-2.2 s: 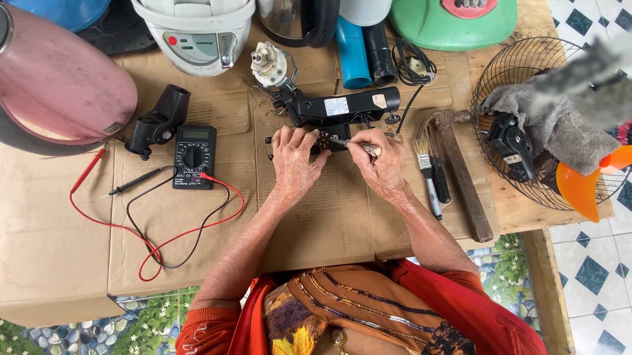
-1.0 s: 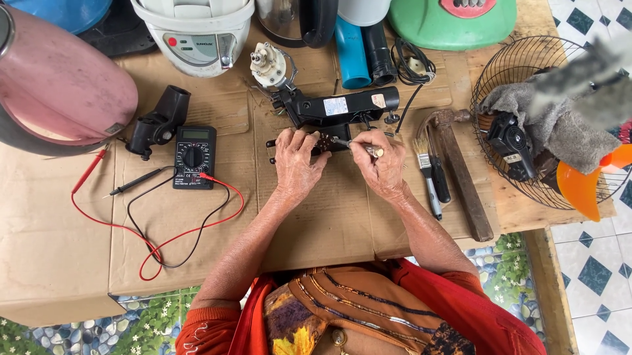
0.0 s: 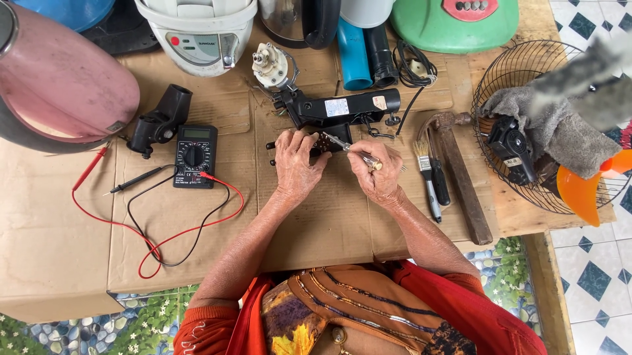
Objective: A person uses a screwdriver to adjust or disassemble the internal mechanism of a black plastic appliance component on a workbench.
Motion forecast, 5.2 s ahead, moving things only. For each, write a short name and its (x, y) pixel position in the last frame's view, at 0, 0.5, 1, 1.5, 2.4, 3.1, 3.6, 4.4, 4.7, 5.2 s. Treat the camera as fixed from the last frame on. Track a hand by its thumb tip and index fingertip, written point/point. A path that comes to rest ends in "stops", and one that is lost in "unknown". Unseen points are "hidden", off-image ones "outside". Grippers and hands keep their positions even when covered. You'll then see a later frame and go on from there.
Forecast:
right hand: (349, 151)/(352, 149) (354, 151)/(355, 150) (357, 149)/(356, 151) (349, 152)/(350, 152) (353, 150)/(354, 150) (351, 151)/(351, 150) (350, 152)/(351, 152) (350, 151)/(351, 151) (351, 147)/(353, 149) (356, 140)/(357, 143)

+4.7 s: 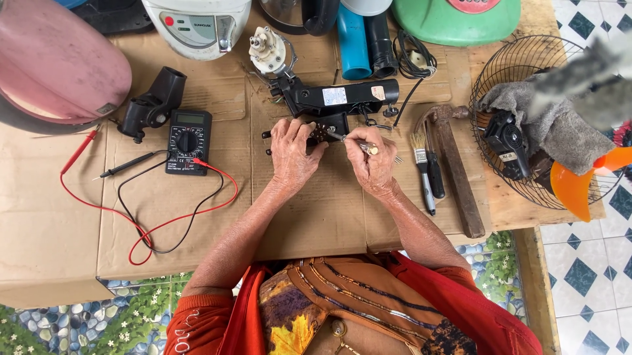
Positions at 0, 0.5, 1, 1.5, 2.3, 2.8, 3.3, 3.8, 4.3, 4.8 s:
right hand: (348, 136)/(350, 138) (354, 130)/(355, 132) (360, 130)/(361, 134) (361, 131)/(361, 134) (354, 132)/(356, 136) (352, 133)/(351, 138) (342, 140)/(344, 141) (345, 139)/(345, 140) stops

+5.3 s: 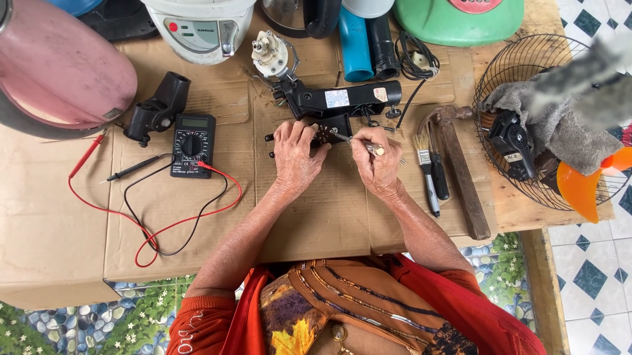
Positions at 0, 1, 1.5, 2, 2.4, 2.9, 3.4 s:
right hand: (355, 136)/(357, 139) (356, 132)/(361, 133) (356, 136)/(365, 130) (346, 139)/(360, 129) (361, 131)/(374, 122) (360, 134)/(371, 125) (356, 136)/(367, 131)

